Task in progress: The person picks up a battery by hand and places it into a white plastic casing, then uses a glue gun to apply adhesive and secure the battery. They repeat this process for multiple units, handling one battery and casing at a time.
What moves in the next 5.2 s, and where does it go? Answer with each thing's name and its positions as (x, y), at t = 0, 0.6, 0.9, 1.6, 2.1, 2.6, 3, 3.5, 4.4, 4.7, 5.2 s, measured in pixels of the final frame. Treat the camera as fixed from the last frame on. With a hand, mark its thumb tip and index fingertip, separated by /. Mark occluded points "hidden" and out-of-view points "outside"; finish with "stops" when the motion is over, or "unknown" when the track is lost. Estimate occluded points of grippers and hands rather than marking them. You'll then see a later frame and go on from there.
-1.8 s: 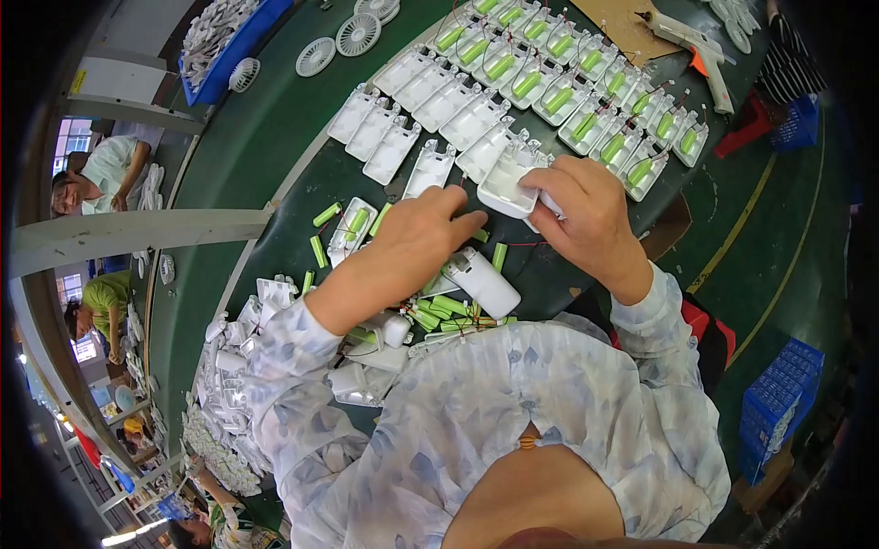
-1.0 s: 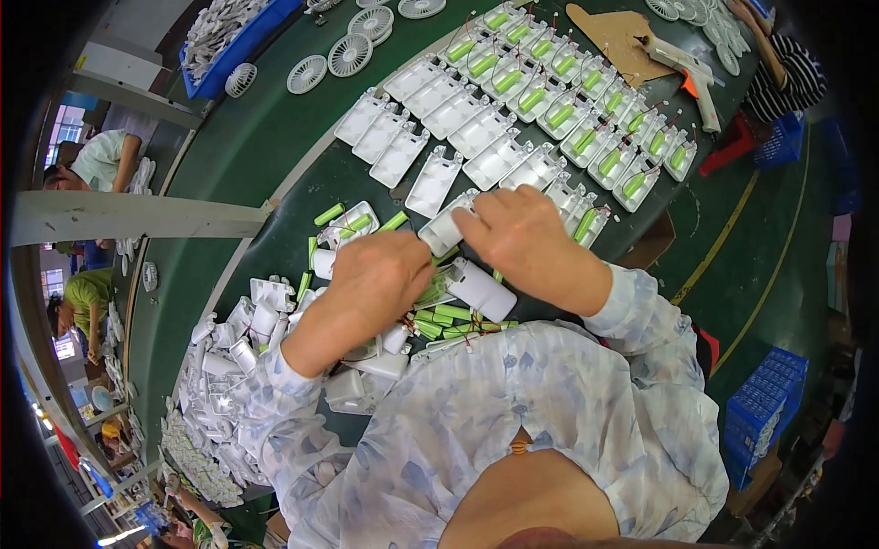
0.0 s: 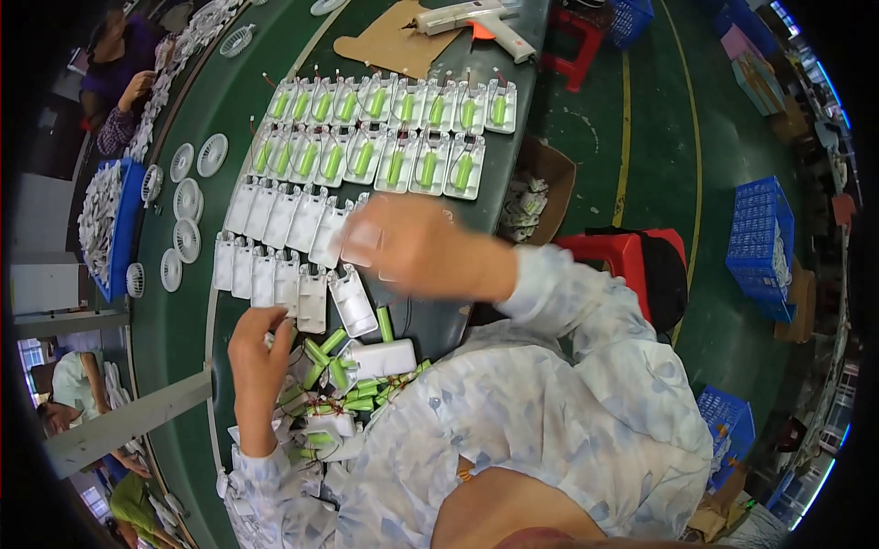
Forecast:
white hot glue gun: (483, 16) (484, 13) (506, 3) outside outside (260, 133) (257, 146) (260, 154) (282, 138) stops
green battery with wires: (432, 242) (432, 242) (432, 242) (441, 244) (231, 271) (206, 278) (217, 292) (219, 302) (249, 206) (242, 209) (226, 220)
left hand: (281, 324)/(280, 314) (294, 332)/(290, 322) (363, 286)/(359, 270) (434, 233)/(431, 231) (211, 256)/(219, 254) (195, 260)/(197, 260) (213, 276)/(213, 272) (213, 286)/(212, 284) (247, 190)/(250, 181) (238, 193)/(238, 185) (289, 333)/(285, 336)
right hand: (369, 256)/(347, 241) (492, 41)/(514, 32) (496, 26)/(512, 25) outside outside/(431, 10) (294, 188)/(296, 181) (286, 186)/(291, 182) (288, 197)/(296, 188) (306, 187)/(306, 182) (303, 184)/(305, 182) (294, 183)/(297, 179)

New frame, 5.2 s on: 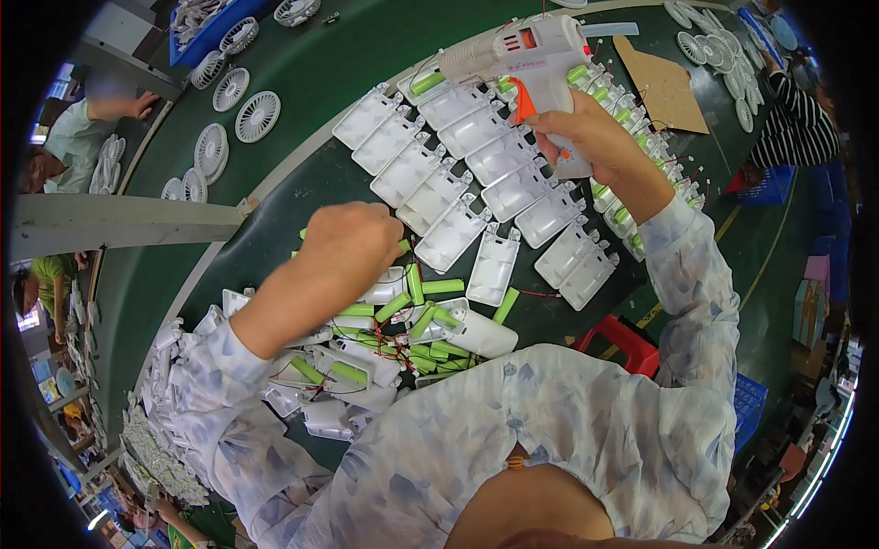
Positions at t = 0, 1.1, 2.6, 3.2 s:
white hot glue gun: (538, 62) (557, 91) (575, 102) (575, 106)
green battery with wires: (401, 247) (313, 181) (443, 106) (446, 106)
left hand: (391, 246)/(382, 246) (299, 197)/(299, 177) (440, 83)/(453, 66) (312, 232)/(313, 221)
right hand: (528, 119)/(521, 114) (559, 158)/(547, 150) (566, 170)/(555, 163) (559, 169)/(550, 163)

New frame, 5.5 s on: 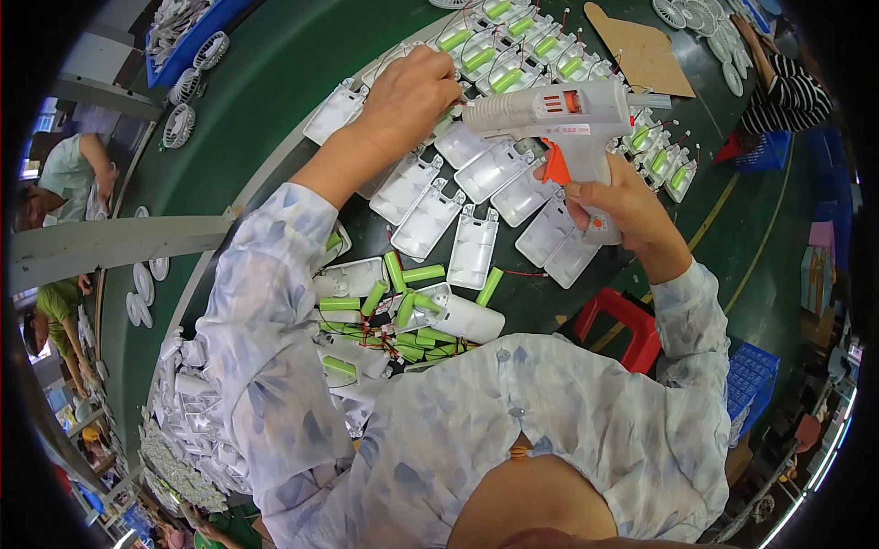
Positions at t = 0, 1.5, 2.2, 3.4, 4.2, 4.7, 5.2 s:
white hot glue gun: (577, 121) (592, 121) (591, 153) (604, 162) (600, 156) (617, 189) (615, 195)
green battery with wires: (334, 240) (331, 241) (298, 195) hidden (463, 137) stops
green battery with wires: (489, 285) (489, 285) (489, 285) (489, 285) hidden hidden (466, 216)
left hand: (448, 100)/(451, 99) (318, 242)/(317, 235) (291, 200)/(283, 192) (478, 124)/(476, 118) (488, 287)/(480, 280) (487, 296)/(493, 290) (471, 191)/(466, 187)
right hand: (570, 188)/(552, 172) (583, 189)/(557, 164) (583, 219)/(570, 208) (590, 226)/(575, 204) (587, 220)/(572, 212) (603, 254)/(586, 229) (598, 257)/(589, 241)

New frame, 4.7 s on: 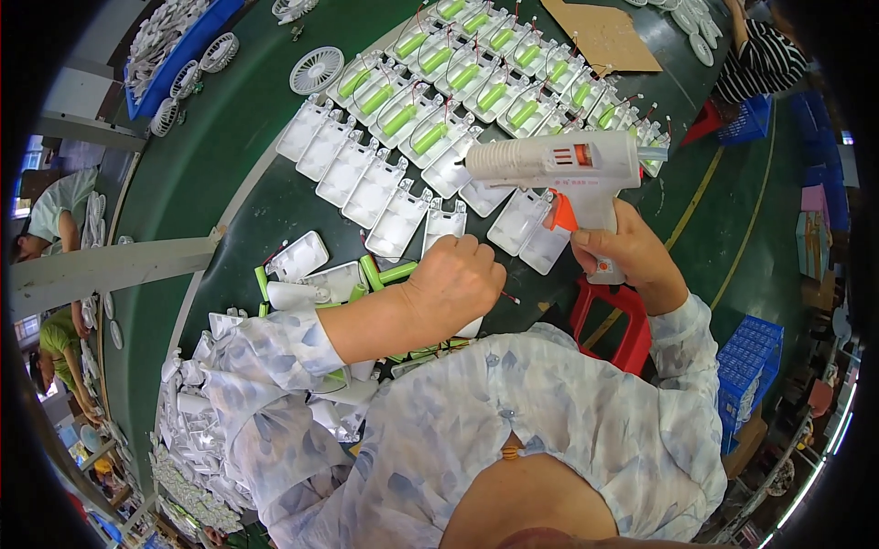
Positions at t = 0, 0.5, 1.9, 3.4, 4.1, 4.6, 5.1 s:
white hot glue gun: (585, 169) (585, 176) (592, 184) (615, 212) (615, 219) (617, 225) (615, 209)
green battery with wires: hidden (436, 212) (452, 167) stops
green battery with wires: hidden hidden hidden hidden (474, 205) (481, 193) (487, 183)
left hand: (469, 291)/(473, 283) (438, 188)/(434, 184) (386, 283)/(385, 282) (456, 400)/(456, 392) (478, 183)/(474, 178) (491, 172)/(497, 168) (441, 220)/(435, 212)
right hand: (576, 236)/(559, 213) (573, 239)/(564, 225) (573, 245)/(562, 226) (597, 270)/(585, 247) (596, 274)/(580, 252) (597, 280)/(584, 257) (592, 264)/(585, 247)

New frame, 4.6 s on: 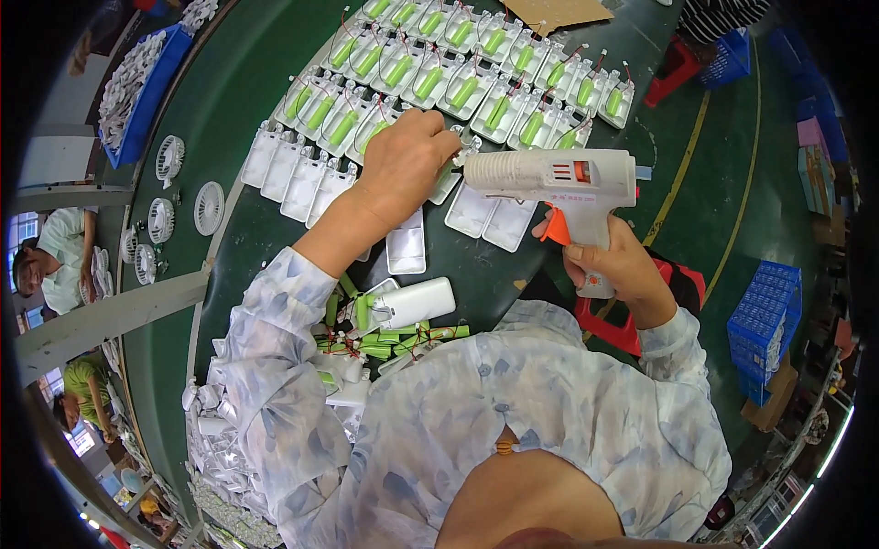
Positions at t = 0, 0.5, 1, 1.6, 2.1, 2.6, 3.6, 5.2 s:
white hot glue gun: (582, 185) (577, 169) (577, 179) (603, 204) (601, 219) (601, 217) (603, 222) (603, 214)
left hand: (442, 158)/(447, 152) (392, 216)/(385, 211) (364, 320)/(356, 306) (350, 303)/(351, 282) (355, 303)/(374, 277) (438, 282)/(471, 241) (469, 302)/(481, 291) (360, 253)/(355, 238)
right hand: (568, 248)/(554, 225) (559, 233)/(553, 215) (563, 242)/(551, 219) (590, 268)/(573, 234) (593, 281)/(578, 257) (589, 279)/(572, 250) (591, 282)/(572, 251) (583, 274)/(571, 254)

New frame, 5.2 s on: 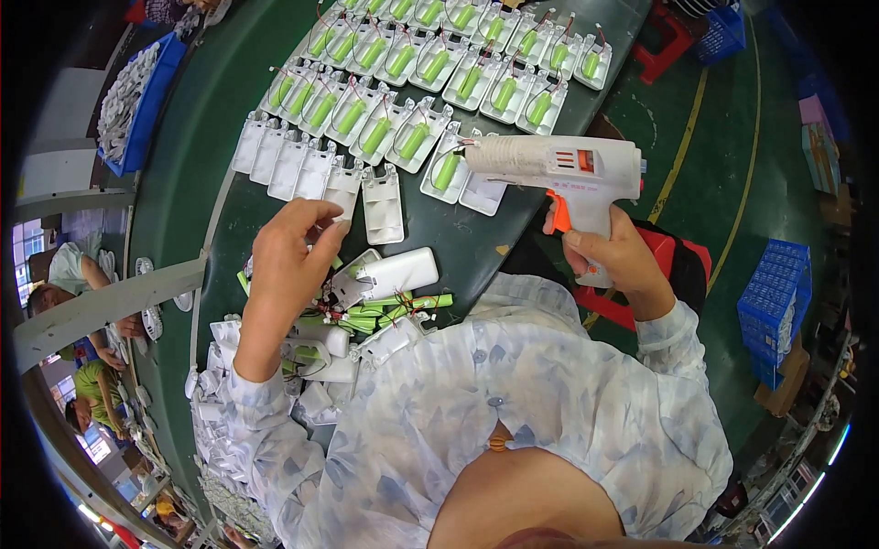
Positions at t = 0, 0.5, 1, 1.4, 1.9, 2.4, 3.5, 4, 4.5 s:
white hot glue gun: (585, 174) (596, 183) (603, 192) (612, 196) (611, 213) (610, 208) (616, 210) (609, 197) (617, 205)
green battery with wires: (433, 301) (433, 301) (433, 301) (395, 271) hidden hidden (485, 192) (482, 184) (482, 184)
left hand: (341, 226)/(336, 212) (339, 306)/(334, 293) (396, 299)/(390, 286) (385, 252)/(390, 246) (471, 249)/(476, 236) (464, 246)/(467, 241) (482, 163)/(479, 160) (414, 227)/(406, 211) (410, 278)/(404, 237)
right hand: (568, 236)/(556, 218) (580, 246)/(562, 210) (587, 254)/(568, 214) (594, 259)/(574, 222) (598, 271)/(585, 242) (597, 266)/(589, 243) (600, 271)/(582, 237) (591, 258)/(579, 239) (597, 266)/(583, 237)

